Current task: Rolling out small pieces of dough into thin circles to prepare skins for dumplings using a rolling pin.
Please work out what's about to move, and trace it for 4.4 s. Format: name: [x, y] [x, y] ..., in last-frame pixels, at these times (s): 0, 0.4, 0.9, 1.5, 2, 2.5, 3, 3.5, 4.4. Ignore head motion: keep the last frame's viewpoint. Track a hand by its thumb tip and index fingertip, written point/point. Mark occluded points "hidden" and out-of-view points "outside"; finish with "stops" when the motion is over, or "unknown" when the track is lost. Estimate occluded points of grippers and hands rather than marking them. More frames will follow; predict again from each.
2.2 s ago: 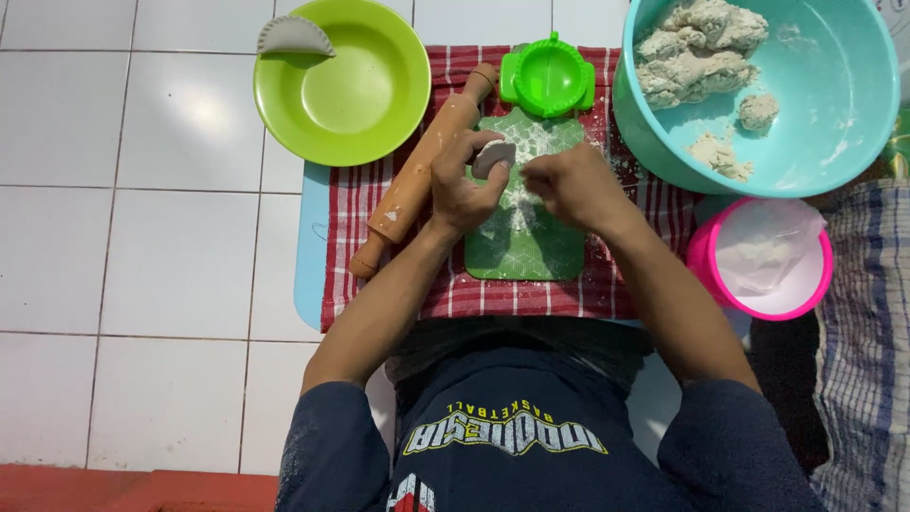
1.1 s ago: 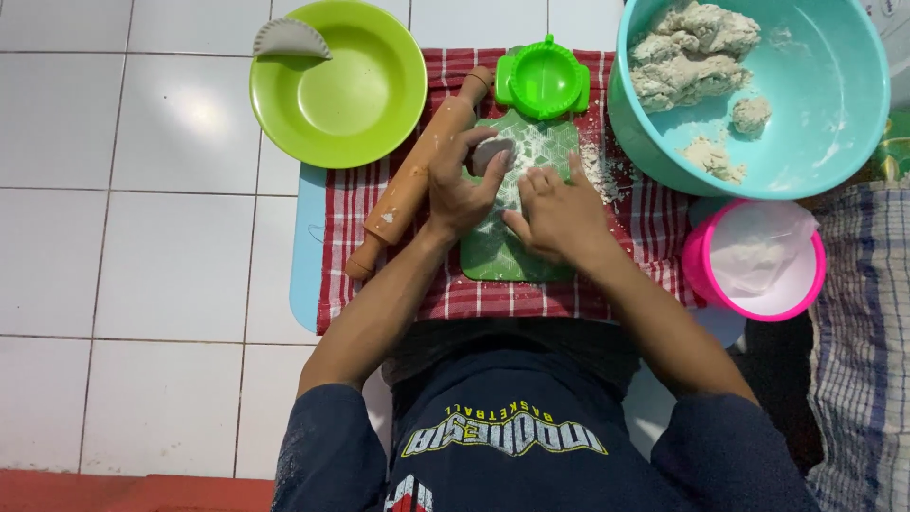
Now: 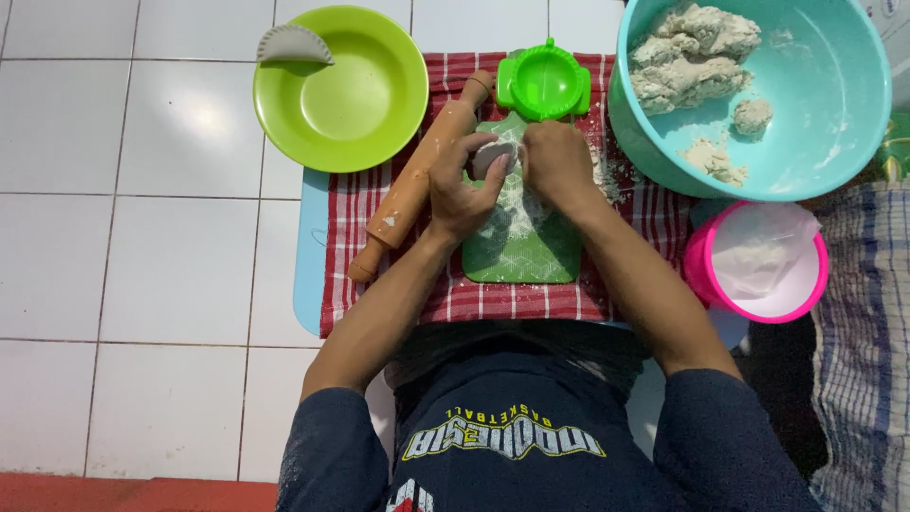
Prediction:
small piece of dough: [493, 158] [492, 158] [493, 159] [512, 172] [522, 178] [526, 184] [527, 187] [531, 162] [527, 180]
left hand: [505, 152]/[496, 131] [504, 152]/[495, 131] [506, 153]/[495, 133] [525, 170]/[515, 138] [517, 159]/[517, 167] [515, 159]/[510, 187] [520, 162]/[511, 190] [519, 161]/[518, 176] [525, 163]/[519, 172]
right hand: [522, 149]/[531, 152] [516, 181]/[522, 185] [483, 280]/[499, 232] [524, 215]/[535, 216] [527, 163]/[526, 171] [523, 178]/[527, 194] [531, 173]/[535, 195] [533, 165]/[535, 170] [535, 163]/[531, 182]

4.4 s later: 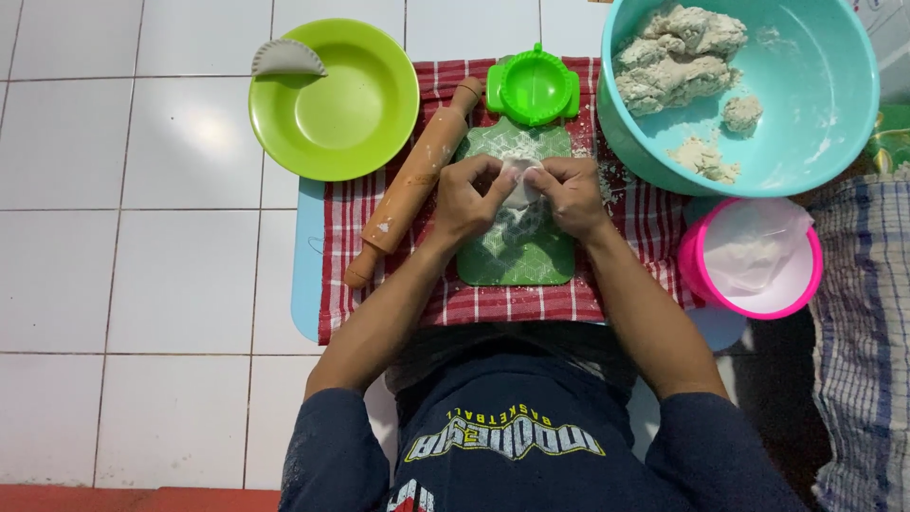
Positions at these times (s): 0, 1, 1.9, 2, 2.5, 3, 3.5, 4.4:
small piece of dough: [520, 183] [520, 189] [510, 190] [509, 182] [518, 199] [514, 183] [516, 193] [519, 211]
left hand: [517, 168]/[512, 177] [514, 167]/[508, 182] [503, 148]/[490, 185] [514, 168]/[505, 179] [515, 200]/[511, 173] [541, 247]/[532, 225] [538, 247]/[526, 226] [514, 203]/[500, 196]
right hand: [529, 167]/[525, 185] [526, 171]/[526, 184] [518, 176]/[523, 206] [512, 182]/[514, 195] [526, 194]/[524, 190] [510, 169]/[489, 164] [512, 172]/[516, 173] [513, 174]/[514, 173]

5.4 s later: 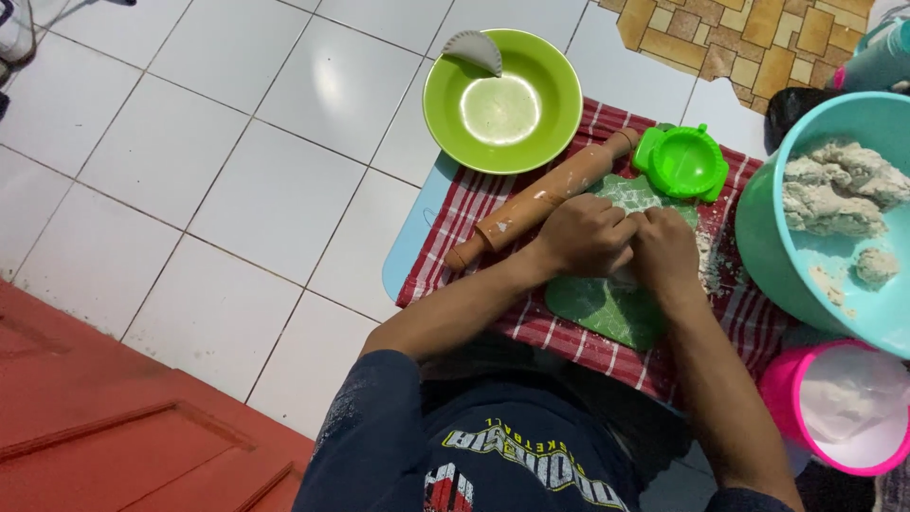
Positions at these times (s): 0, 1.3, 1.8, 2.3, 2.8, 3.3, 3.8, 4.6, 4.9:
small piece of dough: [626, 265] [633, 264] [620, 263] [619, 264] [615, 267] [615, 267] [615, 267] [652, 266] [707, 276]
wooden rolling pin: [543, 198] [543, 198] [546, 202] [543, 201] [542, 201] [543, 201] [542, 201] [551, 199] [566, 210]
left hand: [629, 239]/[621, 232] [626, 230]/[620, 229] [597, 218]/[589, 197] [567, 223]/[555, 200] [560, 225]/[553, 201] [561, 226]/[553, 200] [556, 224]/[550, 201] [553, 226]/[541, 202] [565, 235]/[559, 203]
right hand: [635, 234]/[638, 231] [644, 261]/[645, 253] [608, 284]/[636, 253] [624, 254]/[649, 245] [638, 230]/[635, 234] [630, 236]/[623, 242] [622, 252]/[628, 245] [599, 289]/[624, 257] [615, 299]/[649, 272]

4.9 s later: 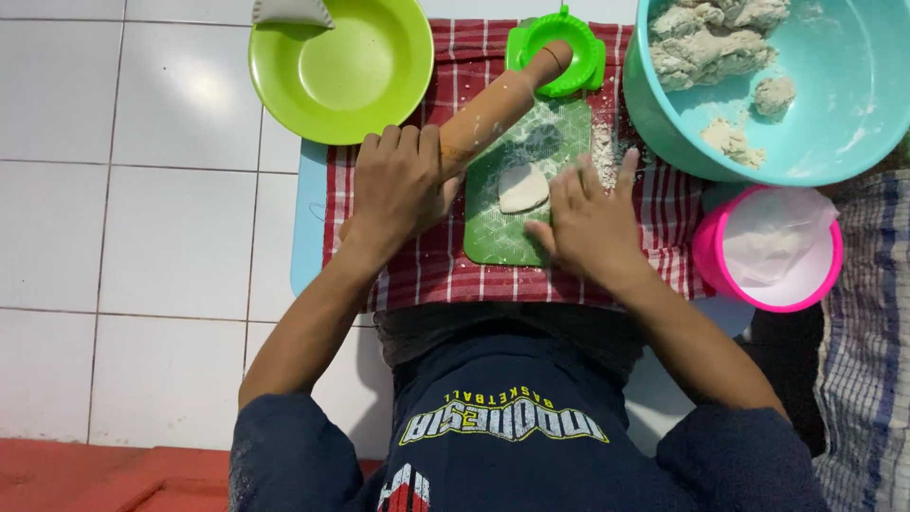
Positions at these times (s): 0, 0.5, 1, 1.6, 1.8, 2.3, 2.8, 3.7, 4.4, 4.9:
wooden rolling pin: [449, 148] [495, 150] [505, 182] [506, 168] [508, 208] [509, 200] [509, 176] [508, 216] [508, 231] [503, 206]
left hand: [452, 177]/[426, 147] [478, 187]/[476, 140] [533, 203]/[481, 167] [531, 164]/[478, 133] [543, 257]/[493, 168] [541, 240]/[493, 152] [536, 180]/[485, 119] [538, 277]/[488, 186] [543, 306]/[491, 219] [541, 257]/[480, 170]
right hand: [527, 223]/[554, 181] [527, 207]/[545, 195] [544, 158]/[568, 126] [548, 132]/[579, 85] [544, 229]/[585, 159] [546, 204]/[586, 140] [541, 140]/[587, 82] [547, 241]/[588, 161] [542, 271]/[589, 186] [541, 189]/[576, 131]

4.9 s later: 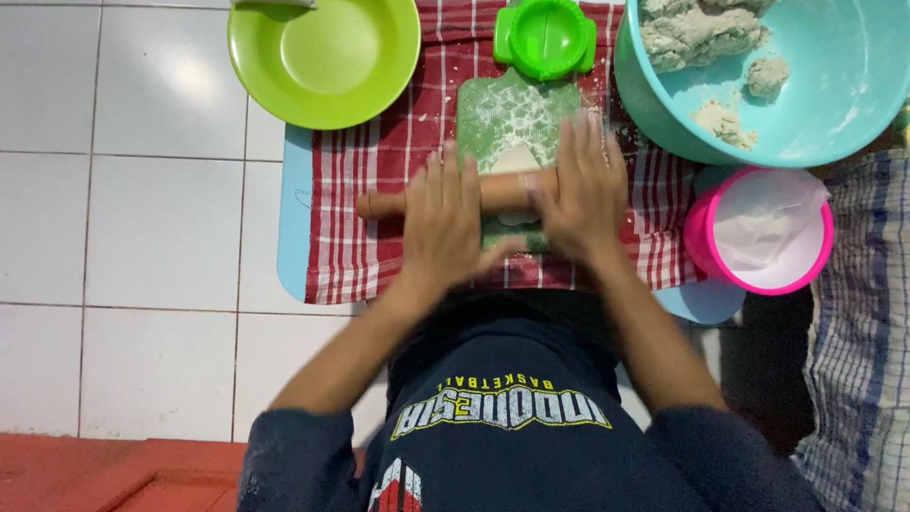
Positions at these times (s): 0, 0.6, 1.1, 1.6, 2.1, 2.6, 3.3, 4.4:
small piece of dough: [518, 166] [518, 166] [518, 166] [511, 197] [505, 183] [516, 187] stops
wooden rolling pin: [492, 193] [484, 152] [489, 208] [442, 128] [452, 140] [485, 146] [500, 198] [490, 172]
left hand: [531, 244]/[468, 156] [510, 154]/[460, 65] [477, 235]/[470, 194] [438, 169]/[412, 135] [447, 177]/[420, 142] [474, 174]/[458, 129] [524, 261]/[469, 181] [502, 194]/[457, 112]
right hand: [530, 174]/[566, 115] [512, 98]/[552, 33] [574, 202]/[586, 139] [510, 196]/[502, 153] [529, 147]/[531, 145] [561, 146]/[569, 158] [536, 212]/[571, 159] [532, 162]/[573, 108]

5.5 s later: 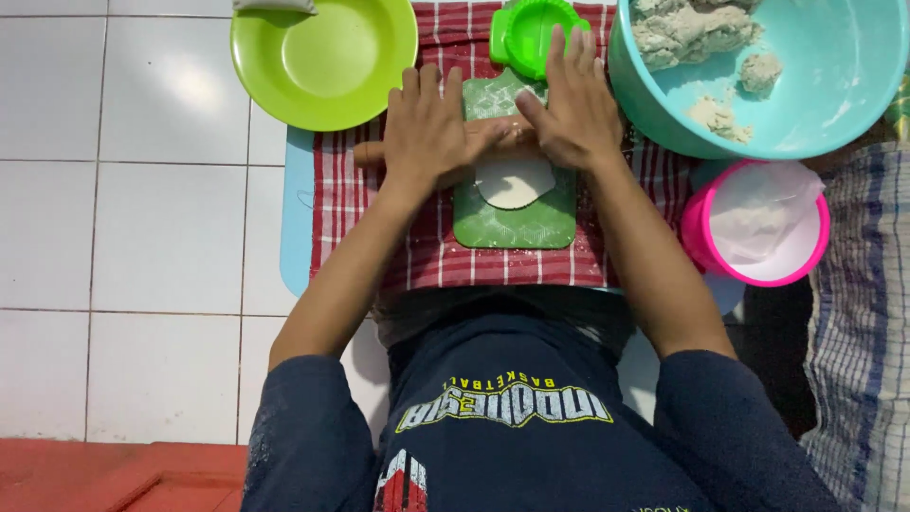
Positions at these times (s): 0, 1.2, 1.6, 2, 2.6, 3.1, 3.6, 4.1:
small piece of dough: [513, 178] [522, 206] [509, 200] [508, 186] [509, 170] [516, 141] [512, 177] [512, 177]
wooden rolling pin: [486, 139] [495, 214] [494, 211] [492, 212] [495, 214] [450, 197] [462, 149] [493, 157]
left hand: [506, 124]/[454, 70] [515, 271]/[468, 198] [477, 235]/[479, 186] [494, 202]/[496, 186] [506, 240]/[497, 198] [439, 227]/[437, 177] [463, 184]/[450, 137] [518, 161]/[459, 148]
right hand: [510, 98]/[557, 27] [527, 246]/[573, 174] [526, 222]/[509, 183] [524, 183]/[516, 176] [521, 152]/[515, 146] [543, 125]/[538, 120] [550, 131]/[556, 130] [527, 139]/[555, 95]

